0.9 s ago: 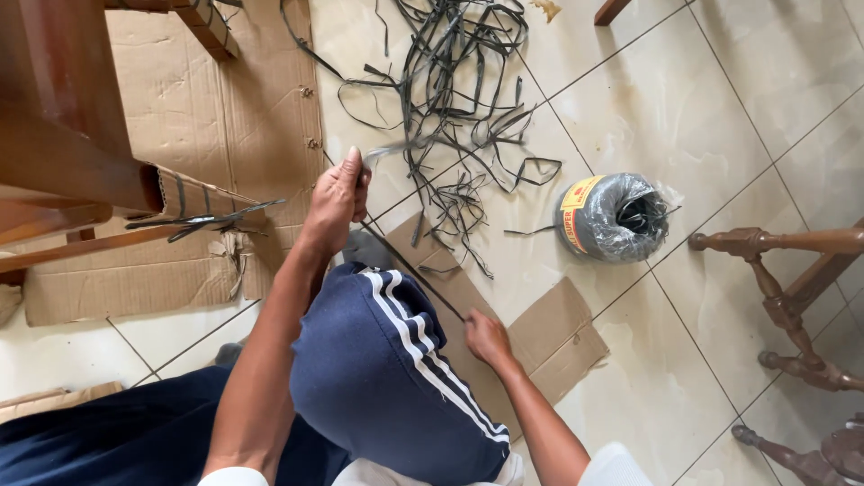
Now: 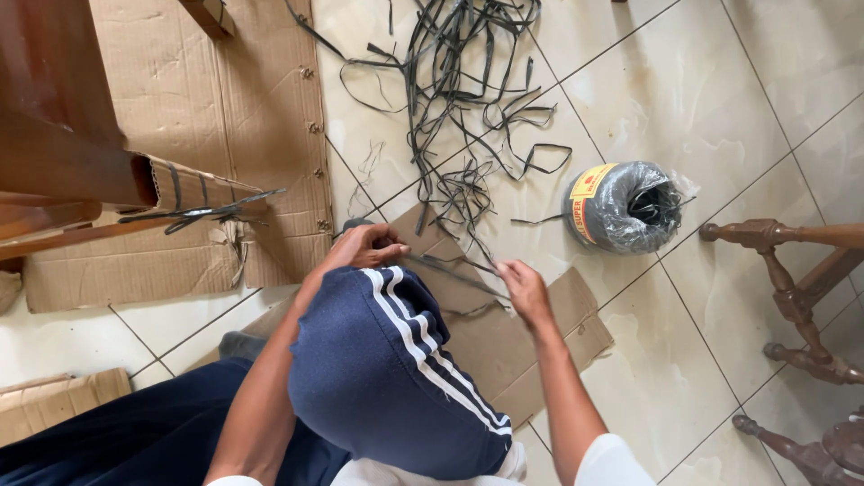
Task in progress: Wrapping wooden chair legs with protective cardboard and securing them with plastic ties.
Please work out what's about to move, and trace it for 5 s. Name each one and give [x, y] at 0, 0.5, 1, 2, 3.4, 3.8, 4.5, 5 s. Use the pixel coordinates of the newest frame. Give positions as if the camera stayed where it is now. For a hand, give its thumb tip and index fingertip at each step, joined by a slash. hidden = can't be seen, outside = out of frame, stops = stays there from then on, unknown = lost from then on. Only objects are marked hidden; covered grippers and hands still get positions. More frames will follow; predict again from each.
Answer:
dark plastic tie strip: [462, 275] [312, 195] stops
dark plastic tie strip: [425, 205] [425, 205] [425, 205] [420, 186] [308, 237] [293, 125] [234, 174] [198, 203]
left hand: [404, 249]/[397, 249] [400, 251]/[395, 247] [394, 260]/[392, 254] [387, 254]/[388, 250] [191, 258]/[206, 253] [166, 252]/[165, 251] [199, 271]/[167, 238] [203, 225]/[167, 201]
right hand: [500, 265]/[495, 267] [570, 270]/[579, 258] [451, 208]/[453, 195] [419, 201]/[413, 189] [328, 227]/[337, 225] [309, 106]/[328, 109] [177, 140]/[186, 134] [174, 197]/[189, 201]

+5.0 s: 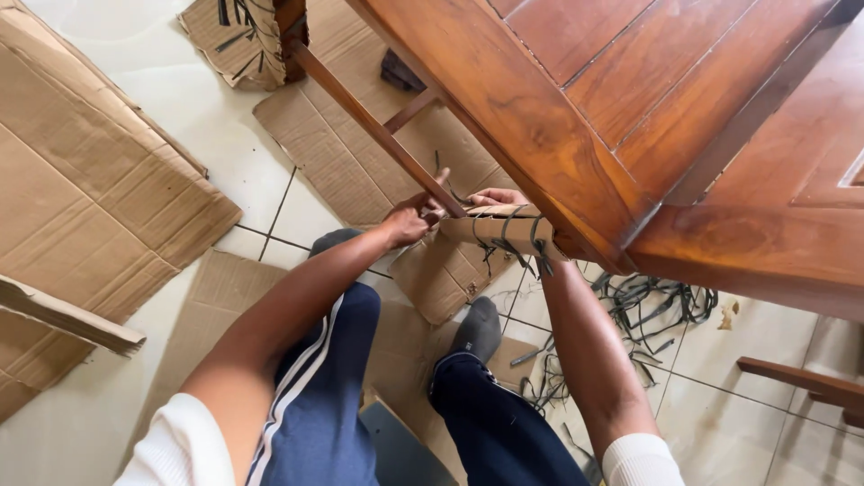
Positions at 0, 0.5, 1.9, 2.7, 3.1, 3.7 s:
dark plastic tie strip: [456, 198] [443, 214] [441, 220] [451, 222] stops
left hand: [441, 212]/[444, 174] [444, 211]/[436, 209] [432, 222]/[434, 197] [449, 233]/[448, 234] [449, 239]/[448, 238] [446, 233]/[443, 229]
right hand: [477, 198]/[469, 202] [515, 212]/[508, 206] [451, 246]/[444, 235] [451, 250]/[449, 242] [456, 226]/[455, 225] [460, 234]/[461, 222]

